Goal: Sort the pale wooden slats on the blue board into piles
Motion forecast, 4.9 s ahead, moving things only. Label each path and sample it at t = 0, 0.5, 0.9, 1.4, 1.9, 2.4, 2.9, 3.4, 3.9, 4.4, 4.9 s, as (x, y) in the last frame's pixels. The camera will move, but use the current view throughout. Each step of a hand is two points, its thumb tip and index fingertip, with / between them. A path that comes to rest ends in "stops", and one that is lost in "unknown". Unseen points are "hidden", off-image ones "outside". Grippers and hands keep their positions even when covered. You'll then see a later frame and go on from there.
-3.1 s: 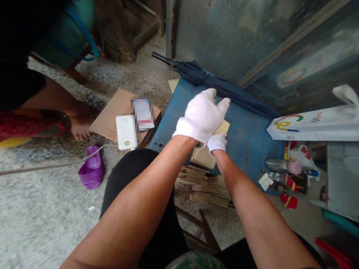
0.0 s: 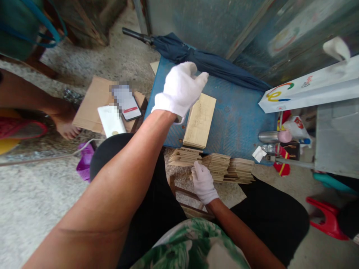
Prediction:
pale wooden slat: hidden hidden hidden hidden (180, 167) (202, 160) (211, 136) (208, 126) (201, 114) (196, 112) (197, 116)
left hand: (206, 75)/(205, 72) (209, 79)/(205, 81) (215, 82)/(208, 77) (211, 85)/(208, 87) (212, 89)/(205, 90) (221, 131)/(209, 128) unknown
right hand: (195, 172)/(194, 163) (192, 175)/(193, 163) (192, 175)/(194, 162) (193, 174)/(193, 166) (186, 174)/(185, 173) (223, 143)/(222, 147) (225, 130)/(234, 126) (191, 137)/(208, 126) (192, 120)/(212, 116) (188, 120)/(210, 116) (187, 119)/(209, 117)

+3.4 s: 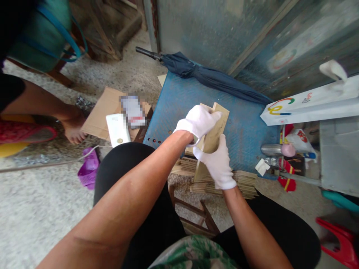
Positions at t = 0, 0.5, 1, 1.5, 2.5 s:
pale wooden slat: (211, 140) (205, 125) (200, 123) (200, 127) (199, 135)
left hand: (218, 113)/(214, 120) (207, 86)/(201, 87) (200, 79)/(195, 78) (205, 81)/(201, 81) (212, 91)/(212, 86)
right hand: (194, 147)/(211, 137) (195, 130)/(215, 126) (191, 129)/(213, 126) (190, 128)/(212, 127) (203, 176)/(203, 172)

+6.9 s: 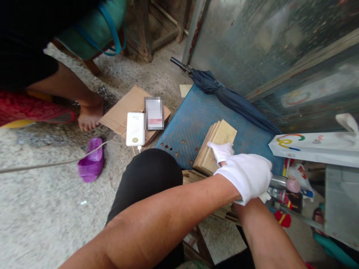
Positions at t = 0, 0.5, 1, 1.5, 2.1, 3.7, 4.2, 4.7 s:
pale wooden slat: hidden (218, 143) (217, 170) (220, 167) (220, 167) (220, 167) (220, 167) hidden
pale wooden slat: hidden hidden hidden hidden hidden (230, 166) (227, 160) (221, 143)

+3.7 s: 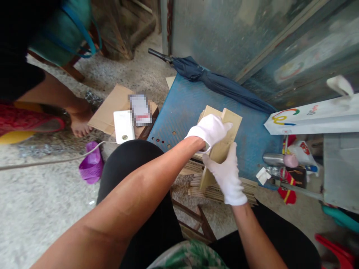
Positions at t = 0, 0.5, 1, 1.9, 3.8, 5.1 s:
pale wooden slat: (220, 149) (217, 145) (212, 129) (211, 133) (208, 140) (208, 140)
right hand: (202, 155)/(231, 144) (206, 142)/(218, 137) (199, 131)/(220, 129) (207, 130)/(220, 129) (194, 182)/(195, 174) (243, 156)/(244, 159)

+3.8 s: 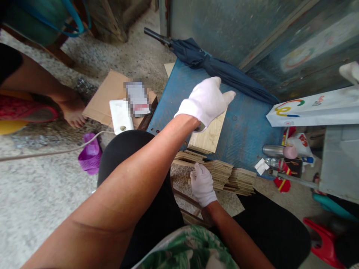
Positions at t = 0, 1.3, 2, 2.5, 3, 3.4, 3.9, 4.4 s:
pale wooden slat: hidden (218, 164) (223, 142) (220, 125) (212, 123) (208, 128) (206, 131) (207, 132)
right hand: (194, 173)/(195, 165) (246, 147)/(246, 150) (202, 145)/(234, 136) (208, 128)/(222, 123) (200, 121)/(220, 118) (200, 121)/(219, 118) (202, 122)/(212, 117) (202, 122)/(219, 120)

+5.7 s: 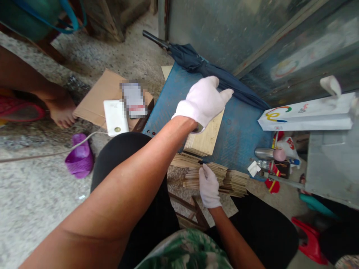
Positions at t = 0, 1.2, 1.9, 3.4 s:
left hand: (228, 91)/(221, 90) (230, 96)/(224, 89) (237, 100)/(219, 93) (226, 107)/(218, 101)
right hand: (201, 170)/(202, 165) (196, 167)/(199, 162) (190, 170)/(192, 161) (182, 179)/(181, 174)

